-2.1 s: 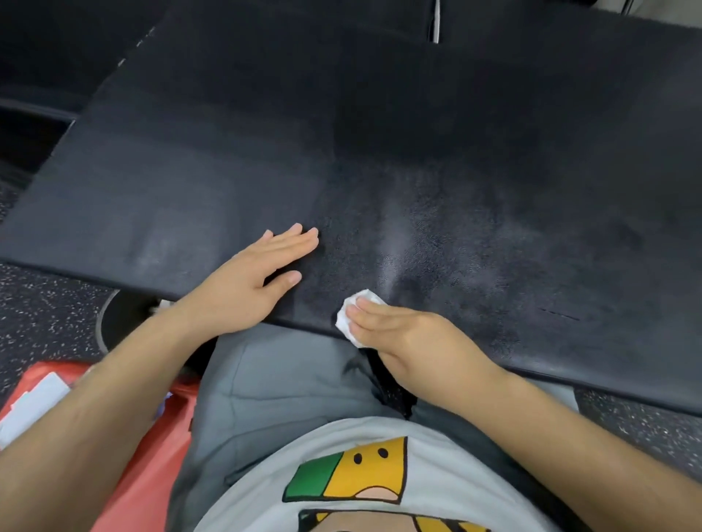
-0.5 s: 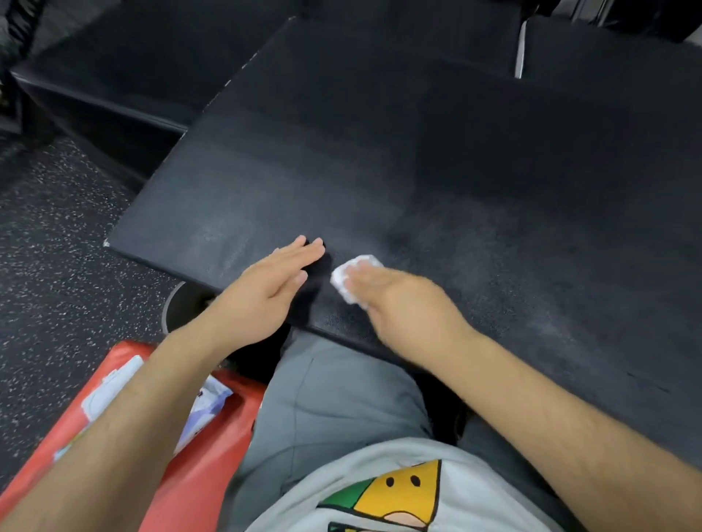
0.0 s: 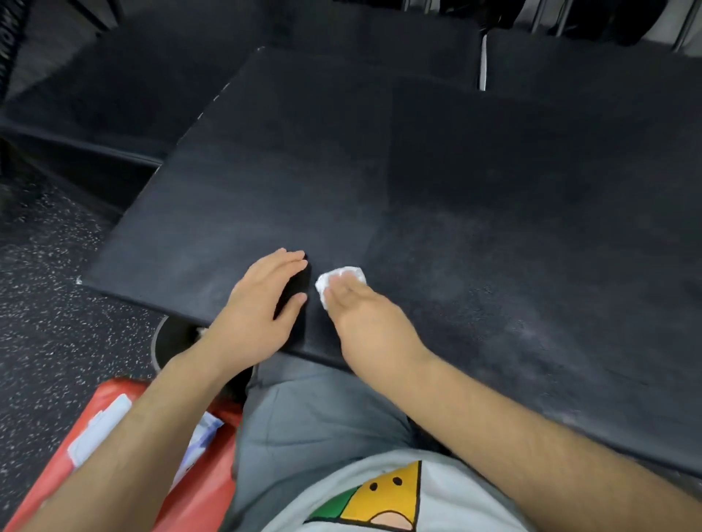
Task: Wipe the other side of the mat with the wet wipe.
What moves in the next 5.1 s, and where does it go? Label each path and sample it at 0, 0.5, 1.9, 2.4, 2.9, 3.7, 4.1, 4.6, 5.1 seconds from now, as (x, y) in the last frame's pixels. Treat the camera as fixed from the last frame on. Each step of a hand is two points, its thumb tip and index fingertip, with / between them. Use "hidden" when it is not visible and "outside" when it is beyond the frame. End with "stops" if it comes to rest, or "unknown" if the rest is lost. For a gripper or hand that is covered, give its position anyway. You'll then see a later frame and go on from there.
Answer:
white wet wipe: (338, 285) (322, 278) (347, 212) (346, 237) (361, 198) (318, 185) (329, 187) (393, 168) (356, 181)
left hand: (300, 295)/(304, 260) (303, 298)/(297, 270) (330, 257)/(305, 223) (331, 247)/(318, 224) (327, 248)/(316, 226) (330, 227)/(313, 198) (329, 227)/(310, 196) (349, 195)/(327, 161) (349, 193)/(327, 163)
right hand: (359, 314)/(331, 292) (346, 292)/(331, 299) (366, 226)/(352, 229) (363, 254)/(351, 260) (384, 210)/(370, 211) (330, 195)/(321, 206) (353, 211)/(337, 210) (412, 180)/(395, 186) (371, 197)/(363, 204)

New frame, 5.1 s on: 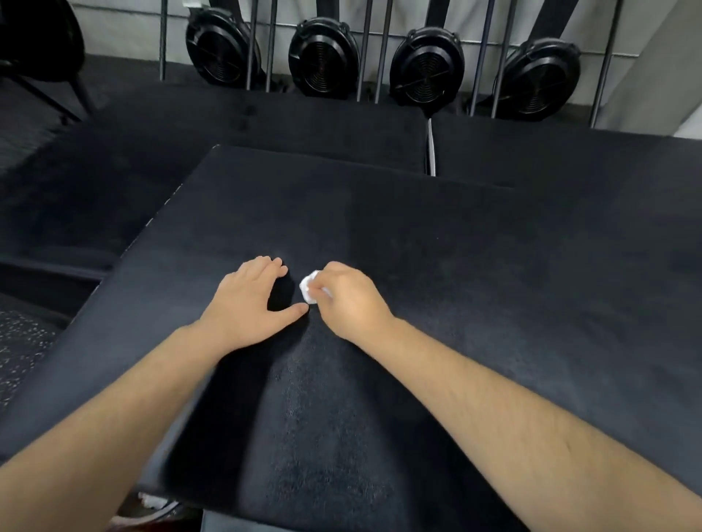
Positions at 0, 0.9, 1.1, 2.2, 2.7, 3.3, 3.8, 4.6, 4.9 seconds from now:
white wet wipe: (311, 287) (290, 232) (281, 252) (327, 206) (308, 235) (311, 186) (338, 194) (328, 181) (315, 168)
left hand: (304, 305)/(282, 267) (307, 306)/(279, 238) (305, 297)/(283, 240) (318, 261)/(294, 217) (313, 250)/(289, 211) (308, 251)/(278, 200) (320, 236)/(302, 191) (321, 226)/(307, 178) (315, 223)/(297, 178)
right hand: (329, 302)/(321, 312) (307, 239)/(302, 242) (294, 260)/(287, 264) (349, 222)/(338, 224) (324, 242)/(315, 250) (331, 198)/(322, 204) (358, 205)/(348, 210) (337, 181)/(332, 187) (316, 167)/(316, 173)

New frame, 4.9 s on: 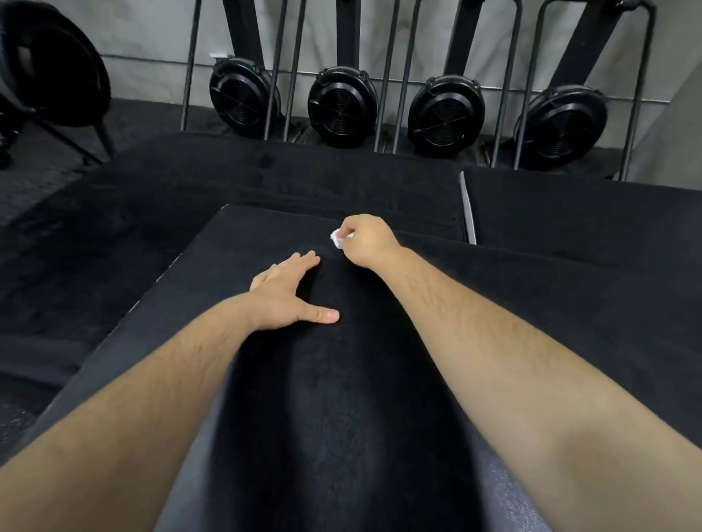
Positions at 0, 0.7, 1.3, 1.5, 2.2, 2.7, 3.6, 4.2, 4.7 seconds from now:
white wet wipe: (338, 238) (367, 230) (336, 278) (320, 313) (288, 402) outside outside outside outside
left hand: (338, 314)/(317, 251) (340, 314)/(321, 252) (340, 316)/(316, 267) (303, 376)/(303, 303) (263, 438)/(271, 387) outside/(261, 452) outside outside outside
right hand: (339, 237)/(339, 243) (382, 241)/(367, 246) (350, 286)/(337, 293) (336, 319)/(325, 329) (304, 408)/(287, 423) outside outside outside outside

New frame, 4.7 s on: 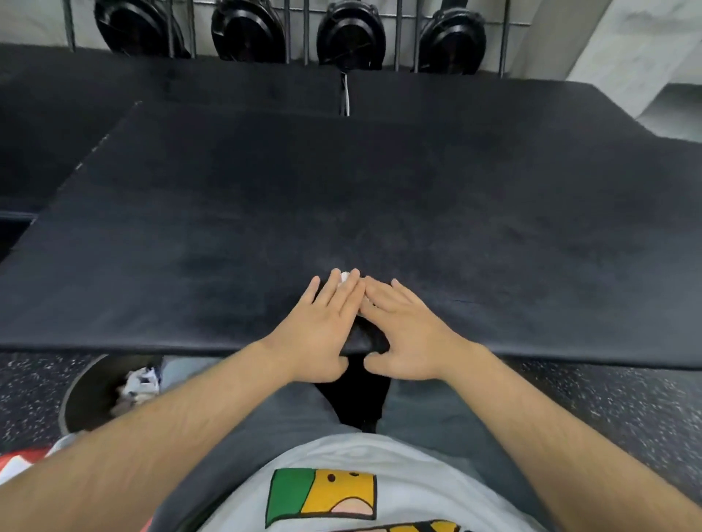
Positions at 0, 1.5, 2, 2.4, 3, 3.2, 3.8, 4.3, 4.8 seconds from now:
white wet wipe: (344, 280) (507, 293) (336, 311) (265, 330) (233, 322) (261, 287) (262, 341) (238, 356) (295, 302)
black padded gym mat: (356, 219) (467, 219) (423, 221) stops
left hand: (344, 352)/(358, 276) (464, 331)/(501, 292) (347, 333)/(345, 285) (258, 347)/(269, 321) (219, 317)/(226, 321) (223, 315)/(234, 315) (239, 334)/(251, 322) (226, 342)/(239, 327) (254, 328)/(262, 316)
right hand: (369, 355)/(347, 293) (565, 338)/(496, 294) (350, 311)/(339, 319) (279, 324)/(269, 336) (240, 313)/(239, 336) (287, 289)/(274, 302) (275, 332)/(271, 353) (255, 356)/(244, 370) (321, 312)/(304, 316)

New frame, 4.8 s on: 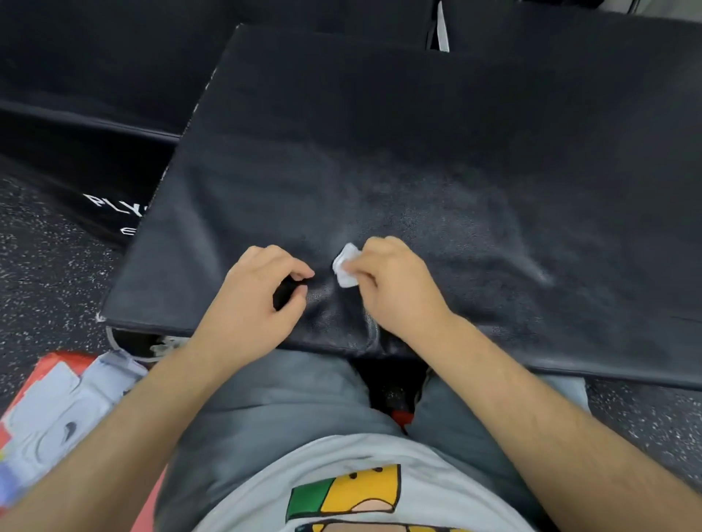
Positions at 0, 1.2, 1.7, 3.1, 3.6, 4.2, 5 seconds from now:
white wet wipe: (347, 265) (308, 201) (346, 139) (315, 98) (307, 77) (330, 35) (267, 69)
left hand: (299, 288)/(310, 276) (287, 207)/(288, 178) (289, 180)/(294, 148) (299, 128)/(304, 97) (293, 130)/(293, 73) (294, 132)/(294, 68) (272, 113)/(257, 55)
right hand: (374, 282)/(355, 284) (296, 238)/(306, 207) (337, 162)/(345, 144) (315, 113)/(316, 106) (310, 92)/(307, 87) (330, 47)/(329, 46) (274, 76)/(261, 69)

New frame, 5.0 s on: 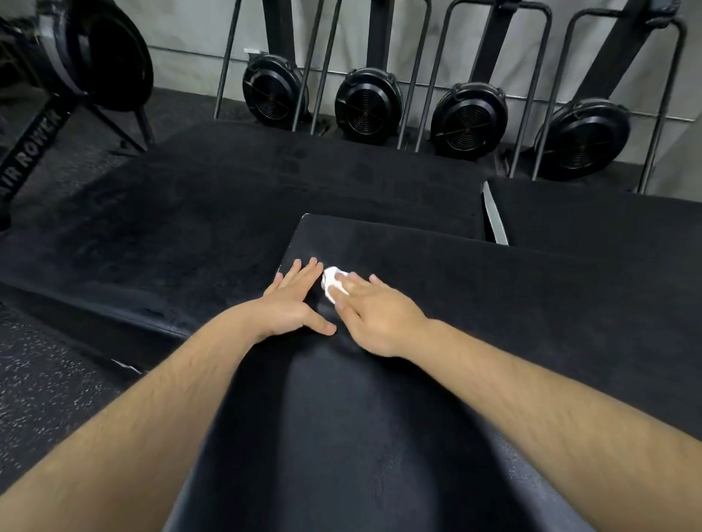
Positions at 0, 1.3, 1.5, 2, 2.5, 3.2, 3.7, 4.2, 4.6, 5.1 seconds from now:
white wet wipe: (335, 283) (289, 262) (281, 320) (317, 294) (345, 335) (361, 388) (308, 423) (275, 374) (213, 462) (254, 453)
left hand: (336, 331)/(324, 262) (328, 326)/(280, 258) (314, 372)/(270, 296) (311, 382)/(262, 312) (309, 384)/(272, 329) (311, 447)/(295, 363) (307, 451)/(284, 365) (289, 483)/(256, 376) outside/(218, 423) outside/(238, 443)
right hand: (343, 295)/(328, 277) (291, 277)/(286, 260) (292, 331)/(276, 307) (325, 314)/(320, 293) (364, 360)/(345, 324) (387, 416)/(361, 377) (326, 460)/(304, 417) (286, 405)/(271, 373) (223, 486)/(203, 459) (269, 493)/(244, 451)

